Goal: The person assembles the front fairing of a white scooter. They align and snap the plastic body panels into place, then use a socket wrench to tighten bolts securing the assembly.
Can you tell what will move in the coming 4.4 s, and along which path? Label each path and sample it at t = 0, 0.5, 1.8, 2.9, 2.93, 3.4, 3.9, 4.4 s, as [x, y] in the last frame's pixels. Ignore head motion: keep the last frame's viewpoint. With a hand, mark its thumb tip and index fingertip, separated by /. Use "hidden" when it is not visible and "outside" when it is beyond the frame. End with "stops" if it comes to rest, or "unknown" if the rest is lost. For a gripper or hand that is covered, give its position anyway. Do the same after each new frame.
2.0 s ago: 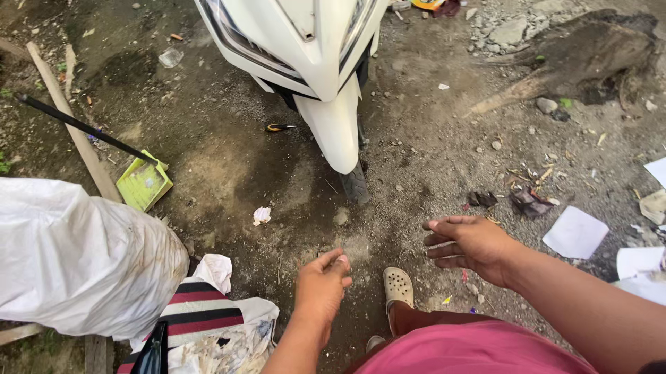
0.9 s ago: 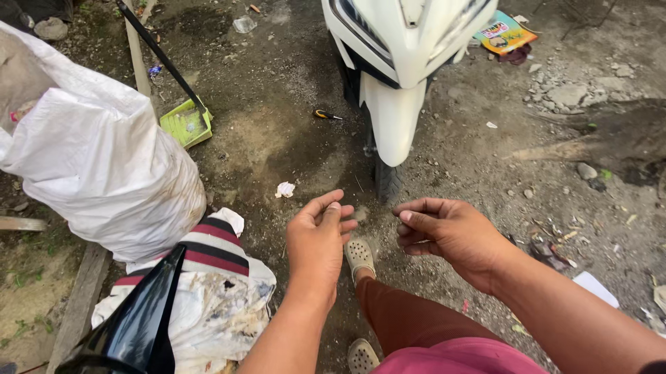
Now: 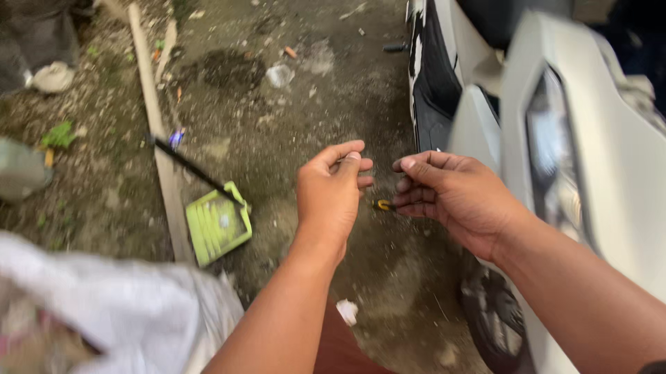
black and yellow screwdriver: [384, 206] [384, 206] [384, 206] [399, 149] [400, 147] [457, 75] [453, 66] [451, 64]
left hand: [355, 154]/[362, 144] outside [408, 77]/[400, 85] [417, 124]/[418, 131] [418, 122]/[421, 129] [449, 84]/[468, 67] [442, 77]/[450, 73] [440, 80]/[447, 78]
right hand: [412, 160]/[401, 170] outside/[308, 4] [407, 115]/[408, 120] [414, 119]/[414, 122] [420, 121]/[421, 124] [466, 145]/[476, 145] [465, 133]/[468, 134] [463, 134]/[468, 136]

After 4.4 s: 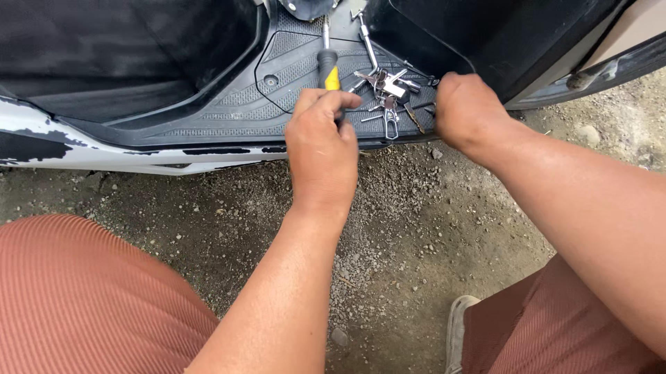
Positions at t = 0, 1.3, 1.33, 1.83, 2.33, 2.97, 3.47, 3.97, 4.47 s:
black and yellow screwdriver: [329, 73] [364, 58] [364, 58] [364, 58] [364, 58] [364, 58] [364, 58] [364, 58] hidden
chrome Y-shaped socket wrench: [367, 44] [367, 44] [367, 44] [367, 44] [367, 44] [409, 24] [445, 7] [504, 183] hidden
small silver bolt: hidden [352, 147] [351, 148] [359, 129] [367, 145] [362, 142] hidden hidden hidden
left hand: [346, 121]/[356, 103] [340, 124]/[366, 118] [342, 125]/[364, 120] [345, 114]/[369, 112] [362, 124]/[373, 122] [351, 127]/[367, 128] [335, 118]/[361, 137] [402, 154]/[403, 158] [414, 342]/[415, 326]
right hand: [448, 109]/[450, 100] [381, 111]/[378, 103] [384, 100]/[382, 94] [432, 45]/[428, 43] [411, 51]/[419, 47] [415, 10]/[416, 28] outside/[419, 5] [449, 137]/[452, 139] outside/[465, 313]

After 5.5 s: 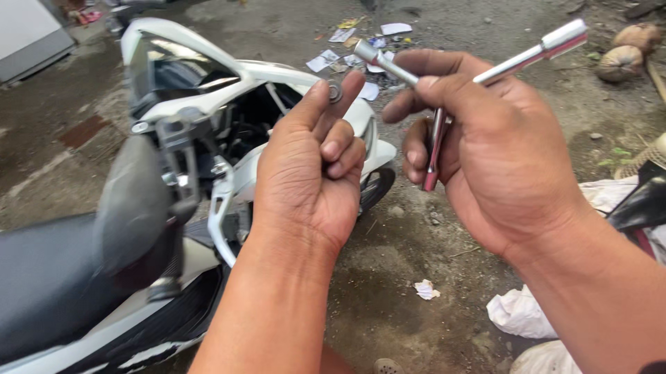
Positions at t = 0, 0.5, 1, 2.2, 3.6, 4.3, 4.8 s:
chrome Y-shaped socket wrench: [450, 91] outside outside outside outside [284, 33] [280, 40]
small silver bolt: [334, 92] outside outside outside outside [260, 41] [260, 42]
left hand: [315, 83]/[331, 85] outside outside outside outside [280, 37]/[260, 53] [275, 38]/[262, 53]
right hand: [428, 80]/[399, 62] outside outside outside outside [284, 35]/[281, 39] [283, 36]/[279, 37]

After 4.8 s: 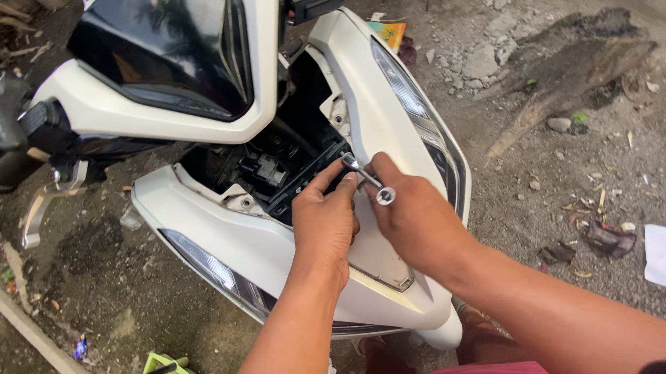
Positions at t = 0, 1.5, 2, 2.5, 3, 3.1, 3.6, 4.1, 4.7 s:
chrome Y-shaped socket wrench: [369, 180] [391, 184] [372, 184] [377, 193] [380, 184] [377, 185] [376, 184] [386, 178] [382, 182]
left hand: [355, 176]/[349, 159] [366, 163]/[367, 181] [361, 159]/[363, 180] [363, 159]/[371, 179] [368, 160]/[373, 182] [367, 160]/[373, 180] [371, 155]/[367, 179] [368, 157]/[376, 176] [370, 156]/[365, 177]
right hand: [367, 186]/[373, 177] [384, 157]/[358, 192] [381, 199]/[386, 199] [384, 206]/[394, 222] [394, 175]/[378, 196] [393, 184]/[389, 212] [380, 191]/[386, 216] [378, 180]/[391, 204] [396, 181]/[386, 165]

